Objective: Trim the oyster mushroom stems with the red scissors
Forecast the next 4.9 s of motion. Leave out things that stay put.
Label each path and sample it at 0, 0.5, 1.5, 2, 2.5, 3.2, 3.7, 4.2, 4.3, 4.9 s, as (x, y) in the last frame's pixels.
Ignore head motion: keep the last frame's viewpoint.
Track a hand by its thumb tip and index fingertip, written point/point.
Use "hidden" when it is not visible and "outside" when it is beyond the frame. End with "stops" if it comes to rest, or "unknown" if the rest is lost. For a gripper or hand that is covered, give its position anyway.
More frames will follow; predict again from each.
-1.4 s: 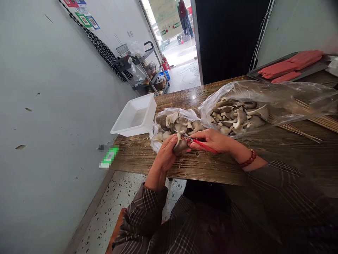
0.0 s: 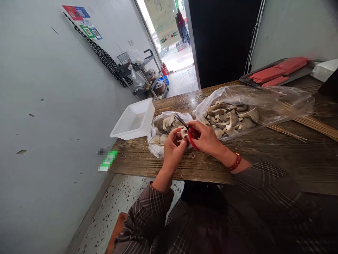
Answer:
red-handled scissors: (189, 131) (189, 131) (196, 123) (243, 95) (214, 111) (203, 119) (198, 123) (198, 121) (197, 122) (194, 125)
white-stemmed oyster mushroom: (183, 135) (184, 133) (188, 130) hidden hidden hidden hidden hidden hidden hidden
large grey-brown oyster mushroom: hidden hidden hidden hidden hidden (167, 121) (161, 118) (181, 128) (181, 129) (171, 133)
left hand: (188, 138)/(184, 130) (187, 139)/(185, 127) (192, 127)/(189, 125) (218, 104)/(215, 102) (170, 124)/(170, 124) (168, 123)/(168, 120) (165, 123)/(160, 119) (191, 131)/(186, 123) (191, 133)/(188, 126) (176, 130)/(172, 127)
right hand: (189, 137)/(184, 127) (188, 137)/(184, 127) (187, 130)/(188, 119) (235, 92)/(240, 85) (204, 112)/(207, 106) (197, 122)/(199, 113) (190, 128)/(193, 119) (189, 127)/(194, 115) (188, 128)/(192, 116) (189, 130)/(190, 121)

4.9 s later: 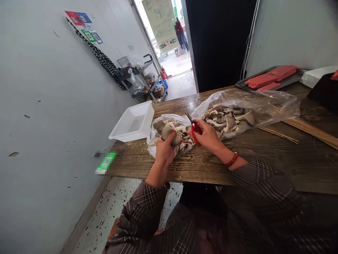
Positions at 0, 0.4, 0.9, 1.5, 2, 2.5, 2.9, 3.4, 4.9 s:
red-handled scissors: (194, 128) (188, 138) (187, 139) (187, 144) (188, 136) (194, 130) (192, 132) (196, 129) (208, 117)
large grey-brown oyster mushroom: (171, 135) (166, 137) (170, 140) (168, 143) (175, 142) (184, 132) (183, 133) (186, 130) (176, 129)
left hand: (177, 132)/(172, 129) (170, 132)/(166, 130) (174, 136)/(170, 133) (174, 139)/(170, 136) (181, 146)/(179, 143) (188, 137)/(186, 136) (189, 138)/(186, 138) (190, 135)/(189, 135) (184, 130)/(177, 126)
right hand: (188, 132)/(189, 123) (182, 144)/(181, 134) (182, 146)/(180, 135) (182, 146)/(181, 145) (183, 143)/(183, 130) (189, 136)/(189, 125) (191, 137)/(188, 126) (191, 134)/(190, 123) (195, 121)/(200, 114)

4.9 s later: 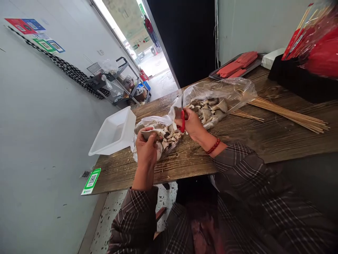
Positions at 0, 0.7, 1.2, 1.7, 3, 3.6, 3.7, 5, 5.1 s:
red-handled scissors: (183, 114) (210, 91) (190, 105) hidden (169, 144) (171, 133) (171, 133) (182, 114) (180, 117)
large grey-brown oyster mushroom: (152, 133) (188, 98) hidden hidden hidden hidden hidden hidden hidden
small round oyster mushroom: hidden hidden hidden hidden (156, 150) (163, 143) (164, 143) hidden hidden
left hand: (160, 132)/(154, 129) (191, 103)/(188, 102) (153, 117)/(155, 116) (150, 147)/(153, 144) (156, 140)/(157, 143) (160, 139)/(160, 138) (161, 139)/(161, 138) (156, 127)/(157, 126) (152, 137)/(153, 136)
right hand: (170, 121)/(175, 113) (199, 90)/(205, 78) (181, 107)/(183, 100) unknown

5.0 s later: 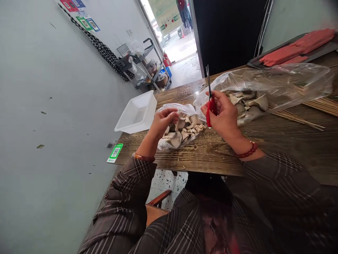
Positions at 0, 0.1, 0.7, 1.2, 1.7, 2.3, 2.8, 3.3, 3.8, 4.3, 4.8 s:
red-handled scissors: (211, 103) (207, 106) (205, 111) (198, 116) (192, 133) (190, 130) (193, 127) (194, 126) (192, 132) stops
small pale oyster mushroom: hidden hidden hidden (164, 122) (164, 120) (171, 126) (154, 129) hidden hidden hidden hidden
small grey oyster mushroom: hidden hidden hidden hidden hidden hidden hidden hidden (158, 129) (172, 126) (173, 128)
left hand: (178, 114)/(178, 112) (172, 123)/(173, 122) (174, 140)/(173, 137) (165, 121)/(164, 121) (168, 121)/(163, 120) (175, 127)/(170, 125) (153, 123)/(151, 123) (166, 130)/(165, 132) (159, 122)/(156, 122) (176, 129)/(173, 127) (178, 127)/(175, 130)
right hand: (202, 107)/(205, 93) (200, 111)/(202, 97) (198, 116)/(199, 102) (193, 121)/(192, 109) (183, 135)/(185, 137) (182, 134)/(187, 139) (183, 129)/(185, 131) (184, 128)/(185, 130) (184, 136)/(186, 135) stops

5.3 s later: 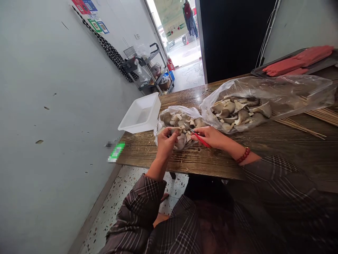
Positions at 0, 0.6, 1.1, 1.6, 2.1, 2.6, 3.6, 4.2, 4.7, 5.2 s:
red-handled scissors: (196, 136) (203, 118) (226, 99) (235, 96) (205, 120) (206, 119) (196, 135) (195, 136) stops
small grey oyster mushroom: (176, 131) (191, 125) (206, 106) hidden hidden hidden hidden hidden hidden hidden
broad pale oyster mushroom: (181, 142) (181, 142) (181, 142) (181, 142) (181, 142) (181, 142) (180, 135) (180, 137) stops
left hand: (180, 130)/(178, 132) (197, 130)/(195, 127) (213, 110)/(206, 109) unknown
right hand: (189, 137)/(193, 141) (198, 122)/(196, 112) (216, 101)/(220, 90) (223, 97)/(229, 82) (197, 122)/(198, 113) (198, 122)/(199, 114) (189, 140)/(188, 132) (189, 140)/(188, 136) (189, 142)/(195, 146) (190, 141)/(191, 138)

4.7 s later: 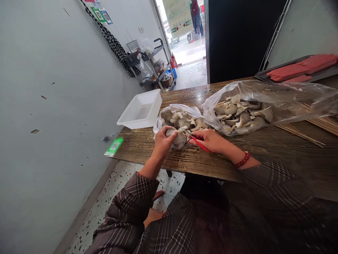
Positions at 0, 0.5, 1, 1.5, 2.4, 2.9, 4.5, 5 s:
red-handled scissors: (194, 139) (195, 137) (194, 140) (203, 125) (201, 123) (202, 123) (269, 90) (257, 95)
broad pale oyster mushroom: (178, 138) (180, 137) (177, 138) (179, 136) (190, 127) (191, 126) (227, 101) hidden
left hand: (177, 132)/(175, 130) (181, 134)/(179, 132) (177, 133)/(172, 129) (178, 135)/(177, 133) (195, 131)/(192, 131) (194, 133)/(193, 131) (229, 111)/(228, 104) unknown
right hand: (189, 142)/(194, 145) (190, 141)/(191, 138) (189, 142)/(195, 145) (192, 126)/(192, 126) (196, 132)/(194, 118) (197, 132)/(195, 118) (253, 88)/(265, 72) (239, 95)/(252, 78)

